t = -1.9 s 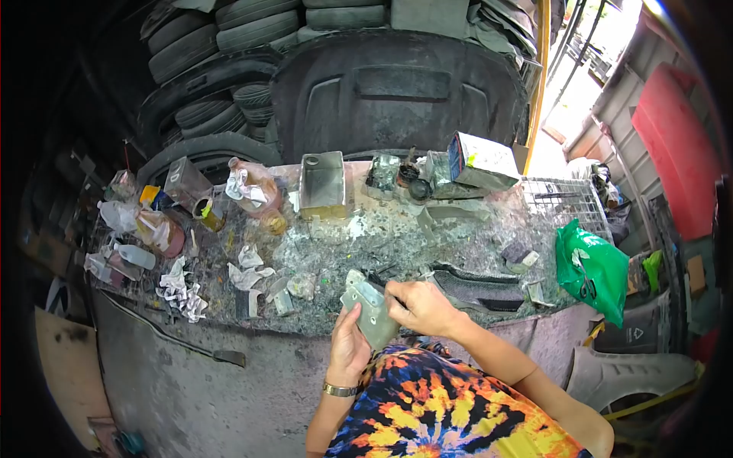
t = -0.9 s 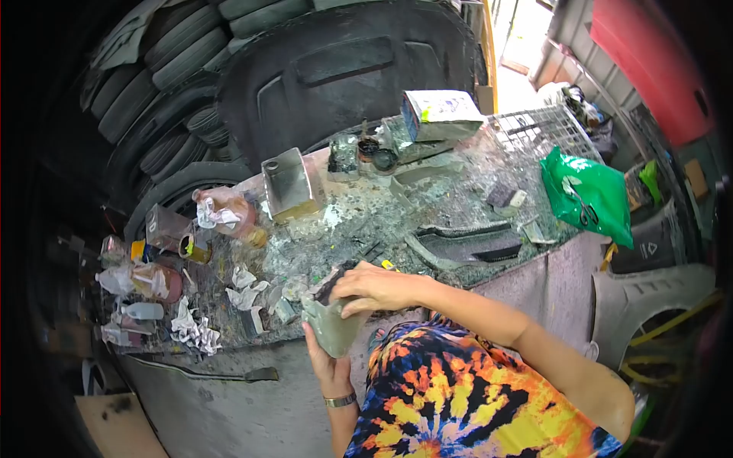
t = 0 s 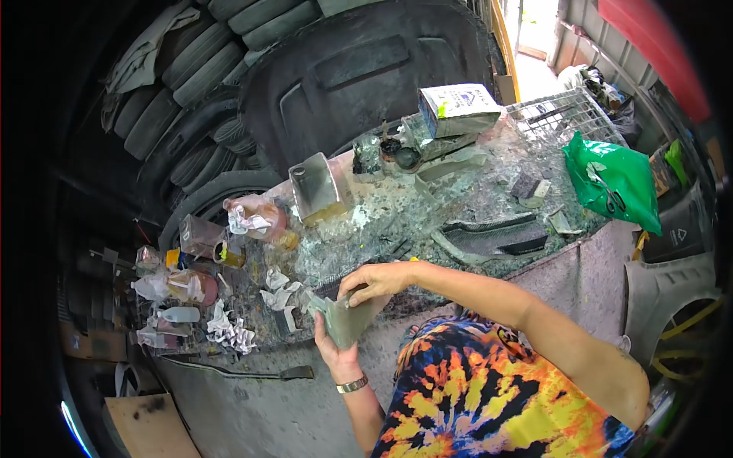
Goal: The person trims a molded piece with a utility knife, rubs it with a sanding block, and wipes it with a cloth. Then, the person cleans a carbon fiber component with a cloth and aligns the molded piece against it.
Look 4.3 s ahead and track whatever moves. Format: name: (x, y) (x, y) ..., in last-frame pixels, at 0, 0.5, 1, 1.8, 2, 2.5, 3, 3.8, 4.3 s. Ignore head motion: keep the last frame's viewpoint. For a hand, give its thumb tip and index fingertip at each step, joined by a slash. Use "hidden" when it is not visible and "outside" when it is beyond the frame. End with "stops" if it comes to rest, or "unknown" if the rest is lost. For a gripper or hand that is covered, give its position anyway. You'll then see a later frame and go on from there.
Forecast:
black carbon fiber component with pale rim: (328, 293) (344, 300) (361, 301) (378, 298) (374, 300) (374, 303) (375, 305) (359, 301) (359, 305)
gray-green molded piece: (346, 318) (372, 262) (430, 239) (515, 156) (517, 160) (516, 157) (533, 161) stops
gray-green molded piece: (448, 171) (448, 171) (448, 171) (448, 171) (448, 171) (448, 171) (448, 174) (425, 180) (411, 228)
left hand: (311, 312)/(325, 298) (310, 319)/(319, 301) (326, 332)/(331, 316) (349, 333)/(355, 319) (348, 339)/(352, 324) (354, 342)/(353, 330) (356, 345)/(355, 334) (330, 327)/(335, 312) (341, 312)/(341, 306)
right hand: (352, 304)/(342, 302) (378, 221)/(361, 216) (462, 199)/(448, 194) (519, 143)/(516, 142) (522, 151)/(518, 147) (510, 143)/(513, 142) (416, 187)/(420, 181) (449, 168)/(437, 154) (402, 208)/(404, 198)

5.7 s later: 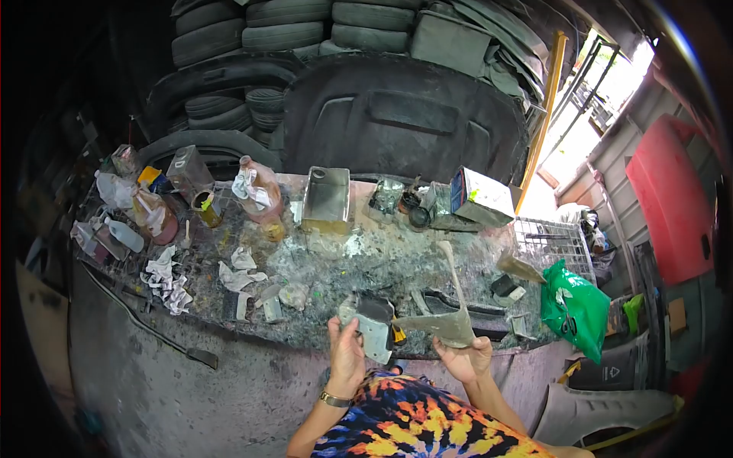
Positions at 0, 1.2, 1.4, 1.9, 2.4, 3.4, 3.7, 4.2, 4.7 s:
black carbon fiber component with pale rim: (370, 324) (371, 327) (370, 330) (365, 335) (378, 318) (371, 305) (377, 308) (372, 313) (360, 318)
gray-green molded piece: (450, 315) (453, 334) (461, 306) (436, 298) (456, 328) (387, 335) (391, 341) (388, 345) (377, 328)
left hand: (354, 317)/(345, 312) (351, 323)/(347, 323) (345, 325)/(341, 324) (344, 329)/(339, 332) (358, 322)/(350, 319) (358, 318)/(346, 310) (367, 322)/(353, 314) (359, 326)/(347, 317) (327, 323)/(347, 314)
right hand: (477, 339)/(453, 314) (473, 365)/(450, 334) (484, 352)/(465, 332) (465, 342)/(447, 332) (477, 358)/(453, 331) (448, 336)/(443, 333) (402, 323)/(408, 321) (436, 307)/(429, 284) (407, 333)/(413, 325)

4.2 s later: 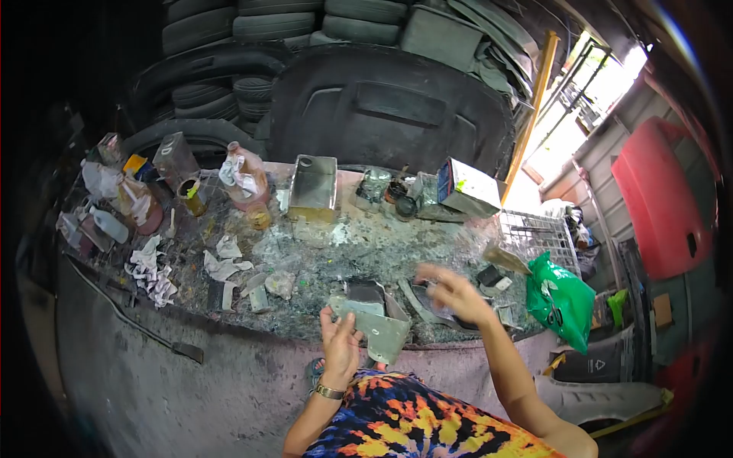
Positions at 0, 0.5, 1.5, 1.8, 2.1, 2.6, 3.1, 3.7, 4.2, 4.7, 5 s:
black carbon fiber component with pale rim: (363, 298) (351, 304) (329, 314) (321, 322) (318, 327) (339, 320) (347, 309) (351, 322) (347, 329) stops
gray-green molded piece: (379, 331) (367, 313) (315, 344) (326, 353) (332, 352) (348, 365) (351, 367) (353, 376) stops
left hand: (350, 311)/(337, 303) (318, 308)/(337, 299) (303, 337)/(304, 327) (290, 344)/(290, 331) (282, 369)/(282, 356) (255, 376)/(265, 361) (269, 378)/(280, 362) (256, 380)/(266, 363) (259, 385)/(268, 370) (264, 385)/(273, 369) (266, 383)/(276, 367)
right hand: (428, 291)/(420, 268) (400, 316)/(406, 309) (381, 317)/(377, 321) (369, 306)/(354, 321) (371, 309)/(360, 306) (396, 318)/(383, 309) (406, 306)/(396, 295) (405, 318)/(397, 307) stops

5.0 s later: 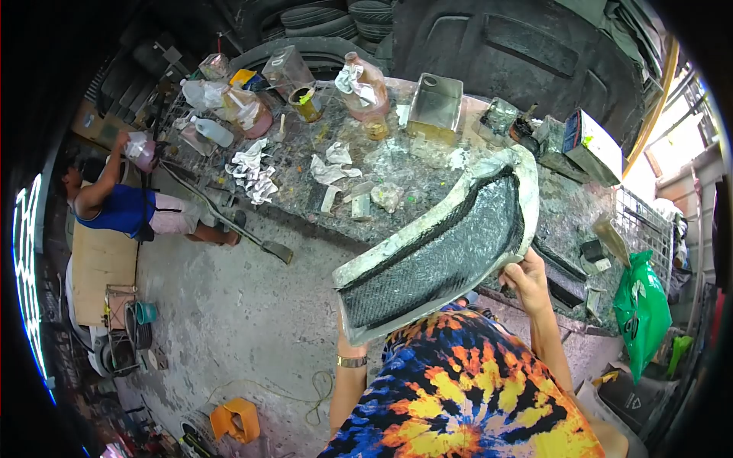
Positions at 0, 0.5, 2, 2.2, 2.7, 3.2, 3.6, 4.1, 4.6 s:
black carbon fiber component with pale rim: (442, 248) (442, 242) (436, 232) (429, 237) (434, 228) (425, 235) (423, 228) (427, 234) (422, 219)
gray-green molded piece: (429, 305) (441, 288) (459, 258) (438, 274) (446, 265) (442, 269) (435, 270) (438, 271) (429, 260)
left hand: (342, 290)/(357, 276) (358, 268)/(379, 258) (365, 268)/(387, 259) (359, 265)/(382, 255) (359, 259)/(384, 248) (356, 266)/(380, 254) (340, 271)/(361, 254) (352, 261)/(376, 266) (351, 250)/(371, 264)
right hand: (506, 261)/(502, 250) (497, 238)/(493, 232) (397, 319)/(395, 312) (460, 284)/(461, 277) (430, 323)/(422, 307) (433, 335)/(445, 329) (478, 309)/(480, 299) (404, 321)/(400, 303) (405, 297)/(408, 305)

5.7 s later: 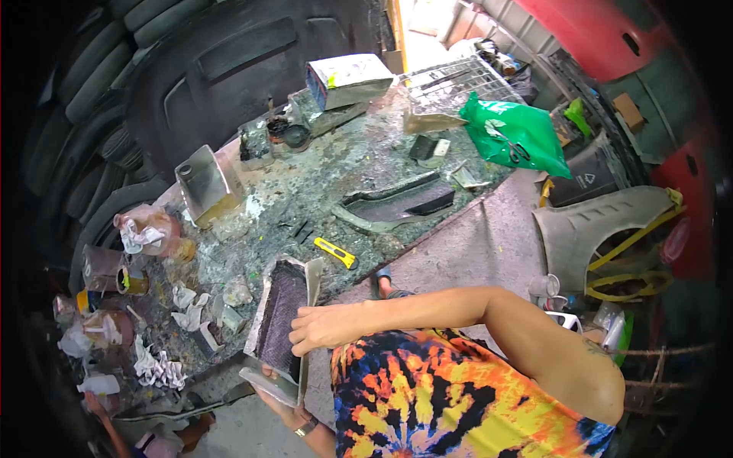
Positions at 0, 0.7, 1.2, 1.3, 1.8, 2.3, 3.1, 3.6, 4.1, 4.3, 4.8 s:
black carbon fiber component with pale rim: (282, 314) (277, 311) (285, 311) (288, 312) (282, 311) (256, 299) (234, 288) (213, 278) (238, 292) (252, 309) (252, 308)
gray-green molded piece: (286, 385) (341, 168) (341, 166) (340, 168) (355, 160) stops
dark sanding block: (302, 231) (302, 231) (302, 231) (302, 231) (292, 223) (319, 208) (298, 233) (305, 225) (267, 251) (258, 288) (242, 200)
left hand: (252, 373)/(260, 356) (267, 362)/(264, 347) (282, 364)/(279, 351) (282, 370)/(280, 357) (277, 367)/(276, 356) (230, 357)/(220, 335) (212, 327)/(197, 316) (200, 296)/(204, 288) (192, 269)/(202, 274) (196, 271)/(207, 270) (208, 270)/(217, 275)
right hand: (316, 350)/(307, 349) (358, 160)/(349, 160) (352, 160)/(348, 154) (351, 160)/(345, 155) (304, 228)/(297, 223) (317, 183)/(305, 198) (297, 218)/(296, 220) (308, 216)/(303, 214) (295, 244)/(264, 241) (282, 261)/(244, 266) (266, 206)/(237, 201)

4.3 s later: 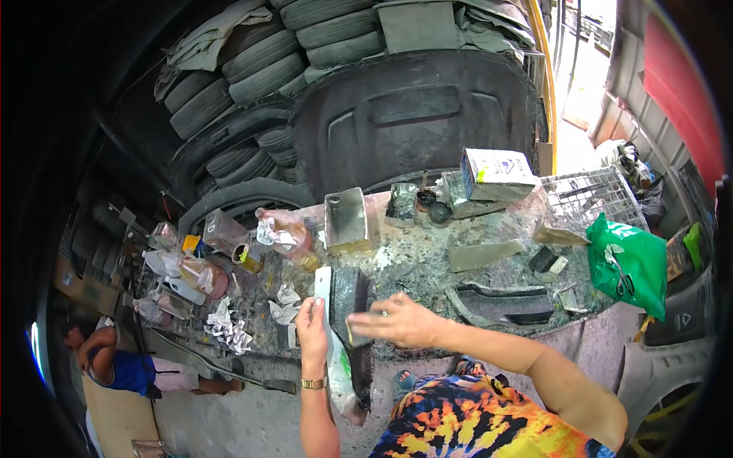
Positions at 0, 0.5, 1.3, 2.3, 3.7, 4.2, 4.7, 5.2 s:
black carbon fiber component with pale rim: (346, 341) (346, 340) (348, 336) (347, 325) (342, 335) (341, 345) stops
dark sanding block: (359, 330) (376, 262) (375, 225) (346, 336) (357, 271) (355, 275) (356, 348) (361, 308)
left hand: (319, 296)/(327, 299) (328, 300)/(333, 306) (316, 292)/(323, 294) (315, 287)/(326, 284) (313, 293)/(319, 304) (316, 302)/(324, 312) stops
right hand: (386, 322)/(358, 314) (392, 277)/(372, 266) (381, 256)/(367, 236) (369, 331)/(342, 324) (370, 292)/(355, 268) (370, 297)/(354, 274) (378, 336)/(348, 332) (381, 303)/(361, 293)

